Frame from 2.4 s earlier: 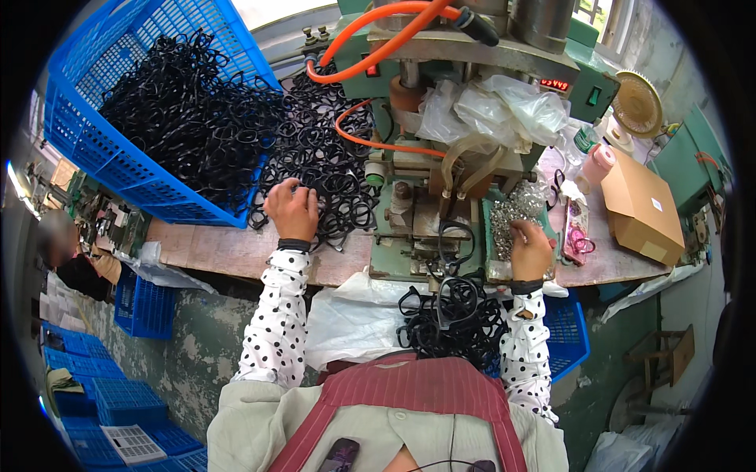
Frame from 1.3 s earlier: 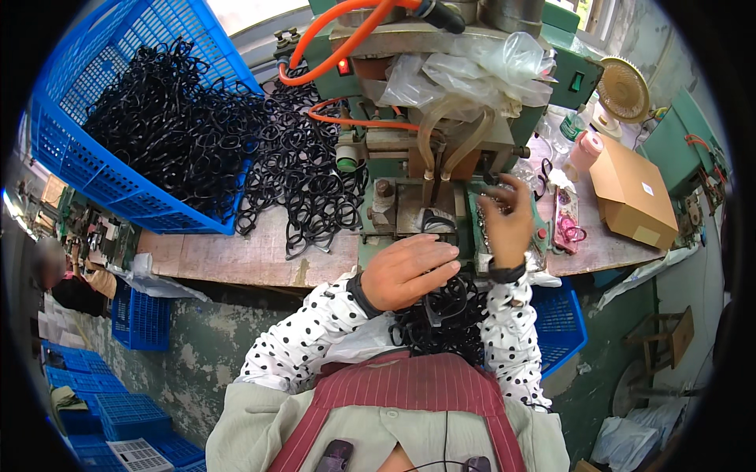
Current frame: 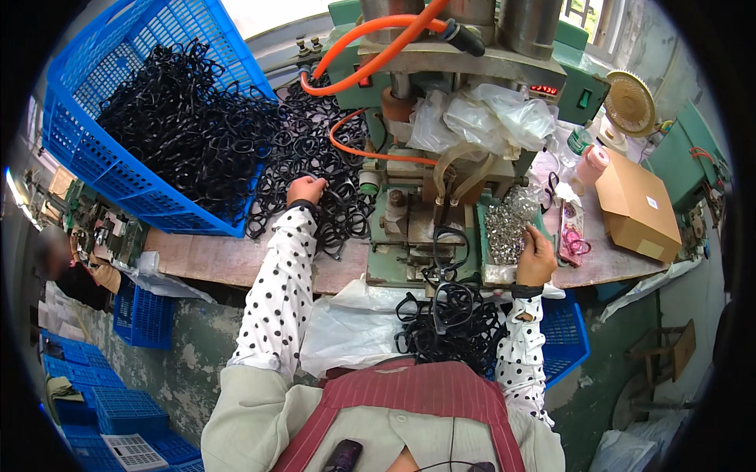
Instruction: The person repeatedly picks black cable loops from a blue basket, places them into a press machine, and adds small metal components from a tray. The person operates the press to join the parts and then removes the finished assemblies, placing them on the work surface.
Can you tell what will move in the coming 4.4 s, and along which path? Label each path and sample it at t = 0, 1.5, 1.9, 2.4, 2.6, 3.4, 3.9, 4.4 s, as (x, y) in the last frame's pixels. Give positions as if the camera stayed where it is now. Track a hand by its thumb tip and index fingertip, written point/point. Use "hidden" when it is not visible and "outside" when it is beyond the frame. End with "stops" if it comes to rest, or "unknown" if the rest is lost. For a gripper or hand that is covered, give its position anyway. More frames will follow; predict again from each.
black eyeglass frame: hidden (392, 257) (450, 276) (449, 278) (449, 277) (449, 277) (446, 275) hidden
black eyeglass frame: hidden hidden hidden hidden hidden (329, 215) (407, 255) (345, 165)
left hand: (322, 178)/(316, 188) (401, 245)/(412, 226) (440, 287)/(466, 276) (444, 300)/(460, 278) (386, 223)/(379, 216) (343, 214)/(338, 210) (408, 260)/(415, 247) (361, 190)/(361, 175)
right hand: (526, 233)/(528, 227) (440, 219)/(472, 187) (527, 225)/(538, 216) (523, 232)/(526, 231) (525, 235)/(527, 233) (509, 224)/(508, 219) (447, 222)/(464, 197) (441, 224)/(464, 193)

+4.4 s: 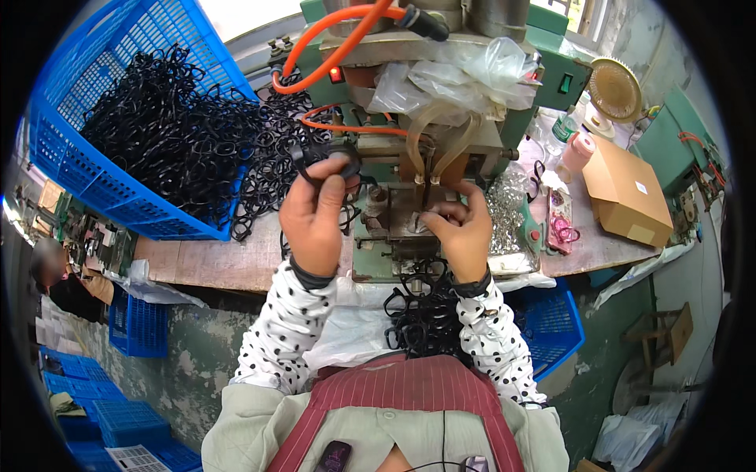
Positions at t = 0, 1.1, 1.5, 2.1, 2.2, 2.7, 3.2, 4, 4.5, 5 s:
black eyeglass frame: (325, 162) (434, 267) (439, 270) (438, 270) (438, 270) (438, 270) hidden hidden hidden hidden
black eyeglass frame: hidden hidden hidden (320, 224) (320, 225) (410, 236) (432, 284) (437, 269) stops
left hand: (339, 186)/(339, 171) (424, 279)/(450, 266) (426, 281)/(446, 268) (324, 228)/(325, 220) (322, 221)/(321, 216) (429, 266)/(438, 248) (432, 294)/(451, 280) (424, 284)/(439, 265) (289, 204)/(284, 199) (311, 210)/(304, 212)
right hand: (424, 217)/(447, 185) (511, 219)/(520, 211) (506, 226)/(509, 223) (509, 226)/(511, 222) (508, 224)/(509, 220) (443, 220)/(453, 199) (428, 212)/(452, 184) (508, 221)/(510, 219) (511, 221)/(512, 217) (475, 217)/(474, 204)

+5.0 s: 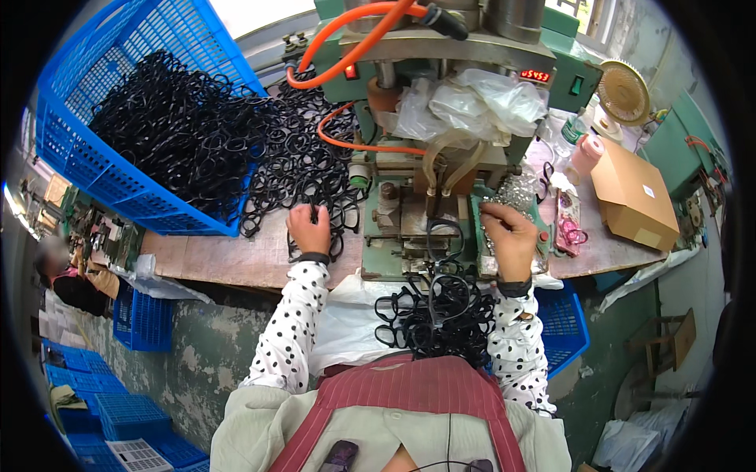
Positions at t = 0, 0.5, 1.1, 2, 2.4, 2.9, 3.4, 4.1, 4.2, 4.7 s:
black eyeglass frame: (315, 217) (357, 205) (445, 272) (447, 269) (447, 269) hidden hidden hidden hidden hidden
black eyeglass frame: hidden hidden hidden hidden (366, 225) (438, 273) (447, 269) stops
left hand: (320, 207)/(313, 209) (352, 207)/(353, 196) (442, 281)/(459, 266) (300, 210)/(297, 209) (360, 222)/(360, 205) (448, 290)/(456, 265) (441, 285)/(467, 274) (389, 253)/(387, 232) (327, 205)/(325, 197) (304, 197)/(302, 194)
right hand: (485, 217)/(485, 204) (441, 212)/(465, 184) (505, 226)/(514, 216) (519, 223)/(521, 219) (490, 216)/(489, 204) (445, 220)/(467, 193) (513, 213)/(526, 198) (524, 229)/(525, 227) (525, 227)/(525, 225) (516, 225)/(518, 221)

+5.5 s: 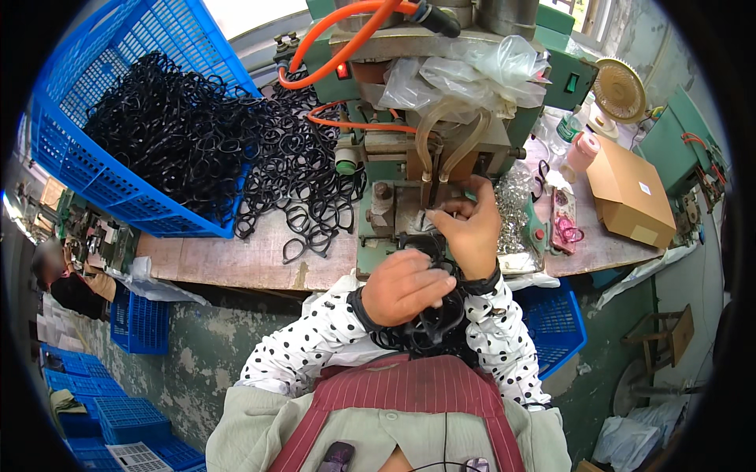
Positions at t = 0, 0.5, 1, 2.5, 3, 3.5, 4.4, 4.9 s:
black eyeglass frame: (432, 287) (441, 269) (441, 270) hidden hidden hidden hidden hidden
black eyeglass frame: hidden hidden hidden (355, 167) (360, 172) (365, 170) (443, 270) (440, 265)
left hand: (440, 299)/(453, 278) (432, 284)/(461, 274) (392, 251)/(396, 221) (351, 182)/(357, 172) (356, 181)/(364, 170) (359, 182)/(368, 171) (429, 275)/(457, 266) (337, 231)/(332, 220)
right hand: (432, 212)/(458, 182) (508, 226)/(516, 214) (514, 222)/(516, 220) (436, 217)/(448, 195) (427, 211)/(447, 183) (429, 210)/(452, 183) (507, 224)/(511, 224) (515, 221)/(516, 216)

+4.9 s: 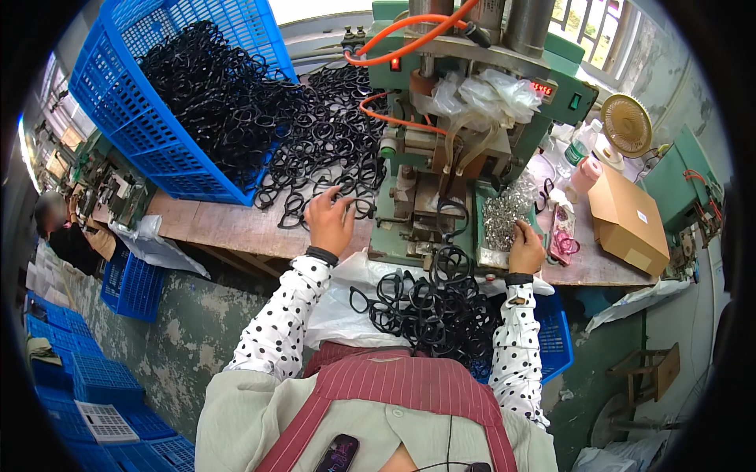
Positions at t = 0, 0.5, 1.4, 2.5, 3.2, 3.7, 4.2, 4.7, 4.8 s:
black eyeglass frame: hidden (348, 195) (445, 258) (452, 250) (452, 250) hidden hidden hidden hidden
black eyeglass frame: hidden hidden hidden hidden hidden (376, 208) (379, 145) (450, 260) (449, 259)
left hand: (356, 212)/(352, 201) (353, 192)/(348, 191) (442, 269)/(464, 256) (338, 199)/(333, 190) (350, 185)/(344, 168) (376, 187)/(383, 177) (386, 150)/(393, 143) (440, 259)/(463, 246) (441, 259)/(464, 246)
right hand: (517, 227)/(518, 223) (499, 222)/(499, 216) (451, 200)/(476, 179) (518, 230)/(520, 229) (481, 216)/(480, 208) (463, 207)/(465, 198) (446, 198)/(471, 178) (513, 232)/(524, 224) (507, 238)/(517, 230)

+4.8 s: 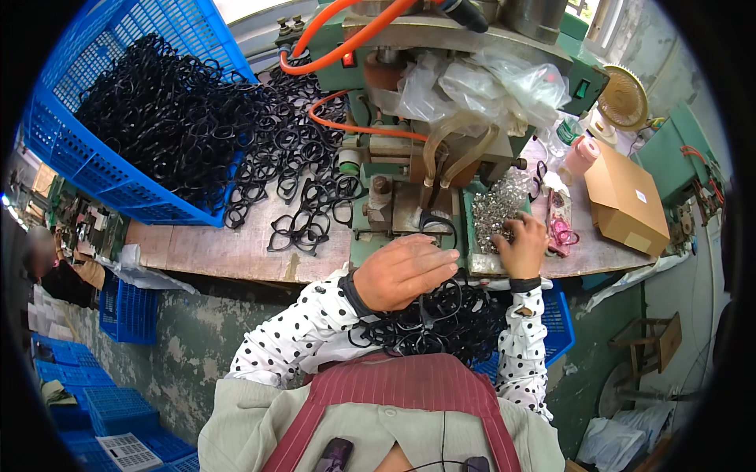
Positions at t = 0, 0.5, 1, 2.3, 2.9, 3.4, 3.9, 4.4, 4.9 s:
black eyeglass frame: hidden hidden (327, 206) (439, 268) (439, 268) (439, 268) (439, 268) (435, 248) hidden
black eyeglass frame: hidden hidden hidden hidden hidden hidden (299, 201) (354, 227) (439, 269)
left hand: (428, 279)/(453, 267) (373, 244)/(369, 223) (328, 191)/(328, 198) (431, 282)/(460, 272) (411, 300)/(426, 257) (302, 217)/(293, 219) (307, 193)/(306, 197) (362, 221)/(359, 202) (439, 284)/(459, 264)
right hand: (500, 234)/(510, 225) (508, 227)/(511, 225) (507, 227)/(509, 221) (504, 206)/(518, 192) (510, 223)/(511, 220) (508, 225)/(511, 219) (464, 220)/(468, 200) (430, 209)/(458, 178) (505, 220)/(515, 211)

